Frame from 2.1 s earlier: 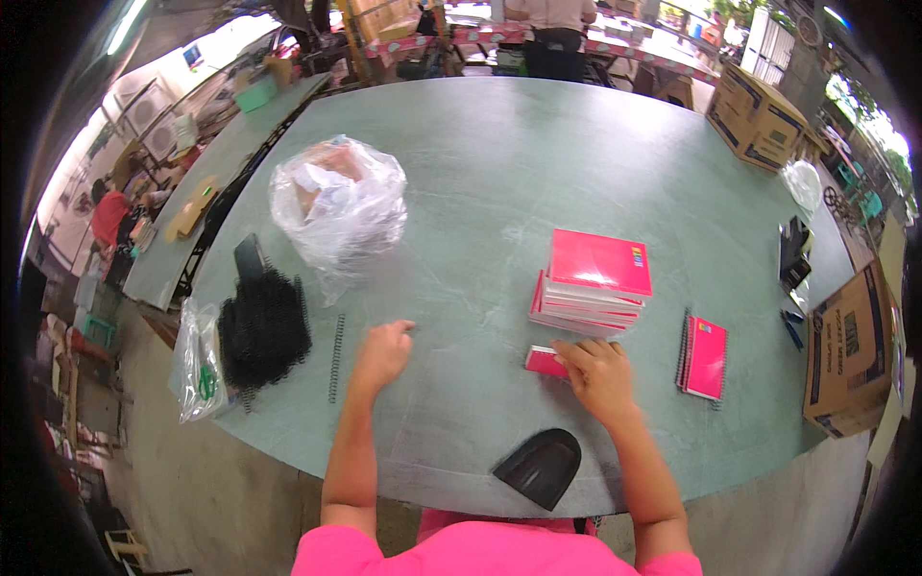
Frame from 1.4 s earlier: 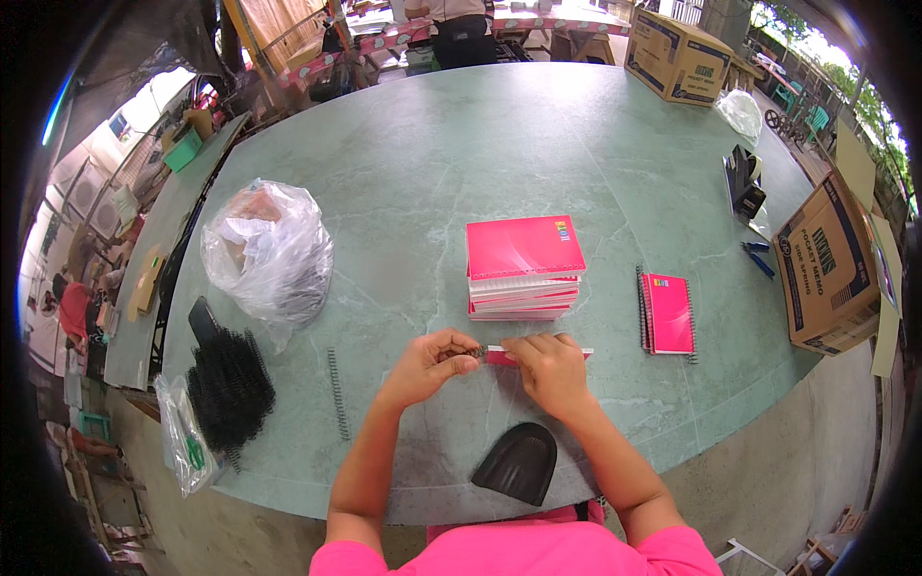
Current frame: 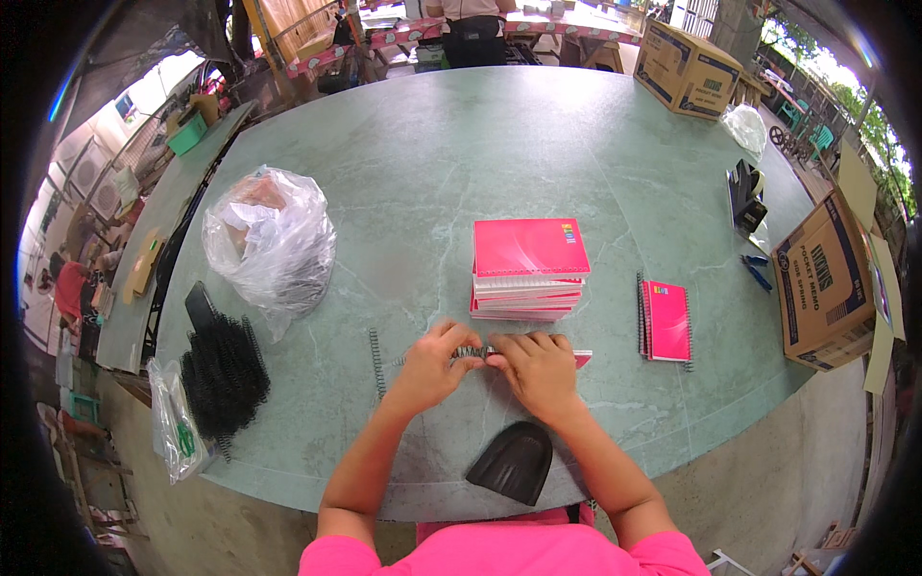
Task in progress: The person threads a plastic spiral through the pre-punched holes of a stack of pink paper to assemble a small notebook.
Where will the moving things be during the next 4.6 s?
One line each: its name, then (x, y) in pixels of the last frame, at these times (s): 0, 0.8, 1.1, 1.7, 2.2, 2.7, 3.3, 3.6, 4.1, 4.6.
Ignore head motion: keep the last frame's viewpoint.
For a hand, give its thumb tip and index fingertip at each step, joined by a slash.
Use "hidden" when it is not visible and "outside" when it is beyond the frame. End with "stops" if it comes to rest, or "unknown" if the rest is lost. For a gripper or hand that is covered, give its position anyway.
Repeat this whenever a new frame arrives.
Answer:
small pink notebook: (539, 357) (537, 361) (544, 355) (537, 352) (541, 356) (559, 361) (540, 356) (539, 359) (496, 356) (591, 369)
black curved rubber pad: (513, 462) (513, 463) (495, 378) (510, 384) (522, 352) (541, 349) (530, 449) stops
black plastic spiral coil: (451, 354) (443, 355) (464, 346) (465, 341) hidden hidden (509, 351) (505, 352) (494, 351) (582, 359)
left hand: (482, 359)/(470, 348) (519, 438)/(512, 414) (481, 363)/(489, 338) (504, 375)/(515, 350) (503, 346)/(508, 317) (523, 331)/(522, 302) (534, 363)/(531, 348) (543, 366)/(541, 349) (558, 371)/(561, 360) (514, 380)/(511, 339)
right hand: (495, 358)/(499, 342) (517, 357)/(519, 345) (555, 360)/(554, 348) (549, 360)/(547, 347) (544, 366)/(540, 352) (542, 370)/(529, 354) (539, 363)/(532, 349) (534, 366)/(533, 356) (545, 373)/(539, 364) (615, 377)/(611, 368)

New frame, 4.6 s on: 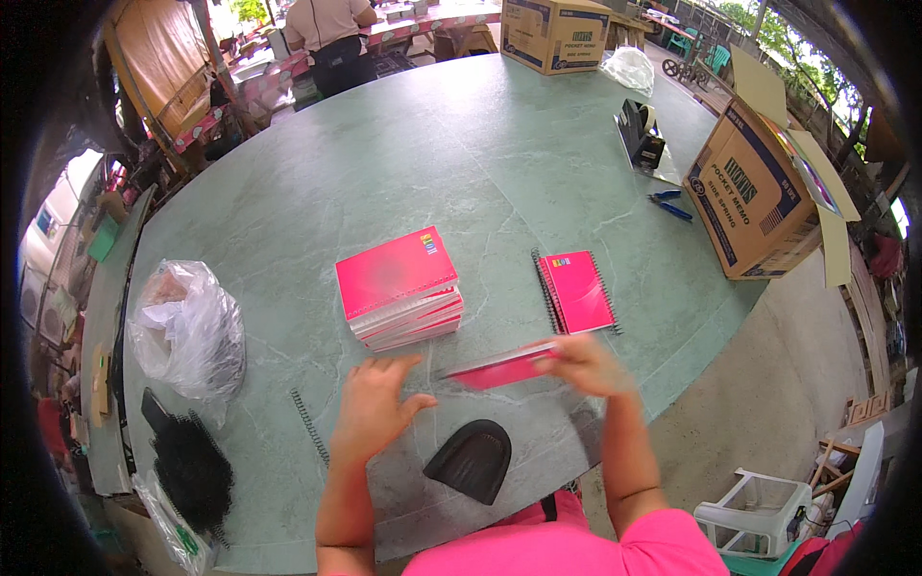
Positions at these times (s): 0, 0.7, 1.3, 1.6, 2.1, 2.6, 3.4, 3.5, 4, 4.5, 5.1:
small pink notebook: (507, 367) (580, 292) stops
small pink notebook: (396, 271) (396, 271) (423, 384) (443, 377) (443, 374) (450, 374) (450, 382) (449, 384) (450, 376) (440, 372) (442, 378)
black curved rubber pad: (471, 459) (471, 459) (471, 459) (471, 459) (471, 459) (471, 459) (471, 459) (471, 459) (470, 451) (381, 383) (402, 386)
black plastic spiral coil: (497, 359) (559, 297) stops
black plastic spiral coil: (311, 428) (311, 428) (311, 428) (321, 441) (369, 396) (377, 393) (363, 400) (365, 399) (369, 379) (350, 369) (366, 380)
left hand: (430, 402)/(413, 363) (411, 363)/(401, 343) (413, 400)/(402, 377) (307, 399)/(289, 398) (384, 392)/(380, 382) (395, 387)/(384, 375) (393, 391)/(383, 382) (398, 403)/(387, 394) (469, 442)/(470, 409) (377, 386)/(366, 359) (395, 392)/(388, 365)
right hand: (536, 367)/(530, 359) (569, 346)/(573, 308) (446, 391)/(421, 374) (430, 389)/(420, 378) (414, 383)/(409, 371) (426, 385)/(418, 380) (415, 387)/(408, 372) (417, 385)/(409, 372) (478, 369)/(478, 349) (465, 374)/(453, 361) (460, 381)/(445, 367)

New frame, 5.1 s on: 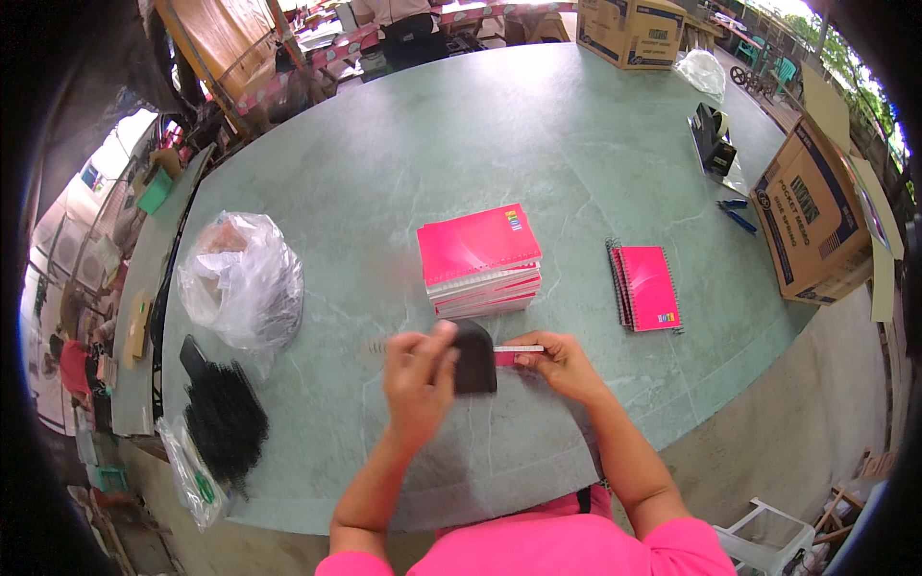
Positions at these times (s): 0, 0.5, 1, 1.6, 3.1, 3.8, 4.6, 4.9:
small pink notebook: (503, 354) (507, 359) (479, 356) (494, 354) (642, 287) stops
small pink notebook: (478, 243) (478, 243) (478, 243) (478, 243) (478, 243) (478, 243) (480, 368) (499, 371)
black curved rubber pad: (467, 357) (465, 354) (498, 438) stops
black plastic spiral coil: (429, 347) (446, 349) (461, 352) (469, 351) (675, 277) (673, 286) stops
left hand: (457, 362)/(455, 334) (459, 362)/(459, 333) (505, 418)/(501, 403) (509, 356)/(506, 342) (522, 382)/(523, 349) (520, 386)/(521, 363) (508, 424)/(504, 401) (262, 365)/(251, 364)
right hand: (519, 360)/(506, 344) (509, 370)/(494, 353) (506, 365)/(493, 348) (503, 364)/(497, 354) (657, 292)/(659, 272) (516, 278)/(499, 244) (517, 372)/(501, 364) (515, 369)/(503, 362)

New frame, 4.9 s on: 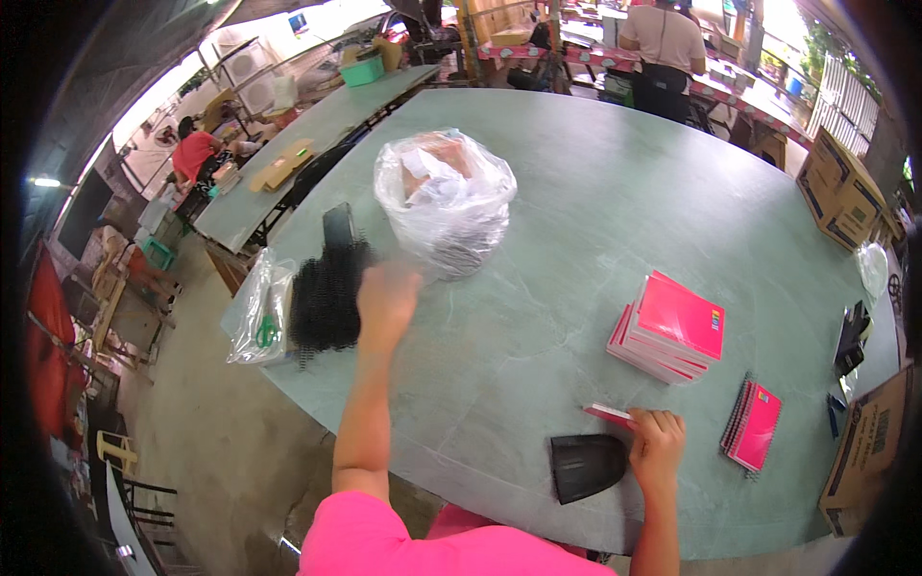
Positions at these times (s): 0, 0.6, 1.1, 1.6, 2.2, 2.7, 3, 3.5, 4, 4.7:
small pink notebook: (627, 420) (624, 422) (622, 422) (622, 421) (621, 405) (627, 408) (626, 412) (646, 413) stops
black plastic spiral coil: hidden hidden hidden (541, 356) (568, 364) (577, 338) (585, 348) (602, 385) stops
black plastic spiral coil: hidden hidden (487, 326) (602, 355) stops
left hand: (421, 282)/(410, 275) (413, 288)/(386, 279) (500, 309)/(481, 310) (484, 266)/(467, 250) (560, 400)/(543, 386) (575, 320)/(577, 306) (583, 340)/(588, 325) (609, 393)/(604, 392) (612, 393)/(602, 395) (610, 400)/(596, 396)
right hand: (634, 427)/(631, 415) (627, 431)/(627, 422) (629, 427)/(628, 419) (629, 427)/(627, 418) (622, 411)/(623, 401) (618, 405)/(621, 394) (615, 409)/(617, 399) (639, 411)/(639, 400) stops

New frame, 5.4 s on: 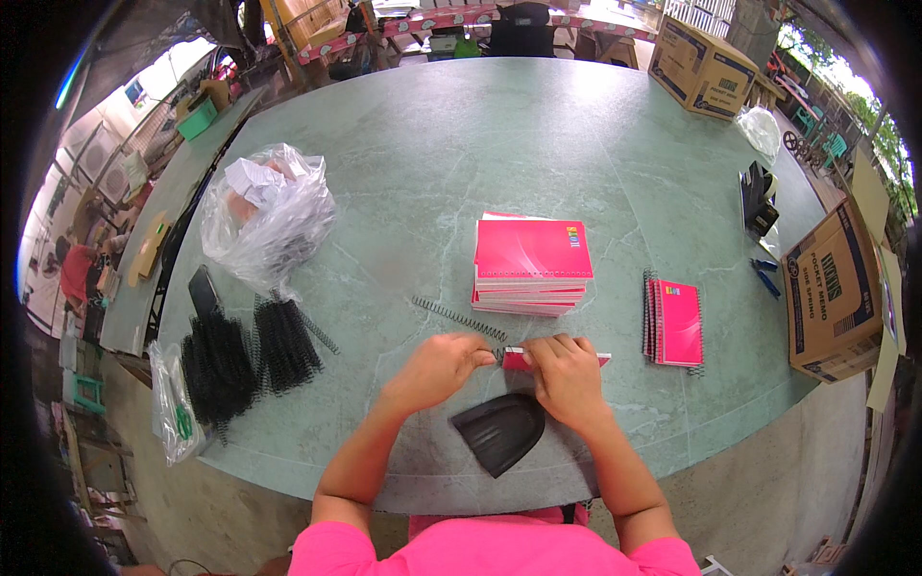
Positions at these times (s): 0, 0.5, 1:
left hand: (484, 371)/(480, 355) (498, 363)/(488, 343) (498, 357)/(484, 352)

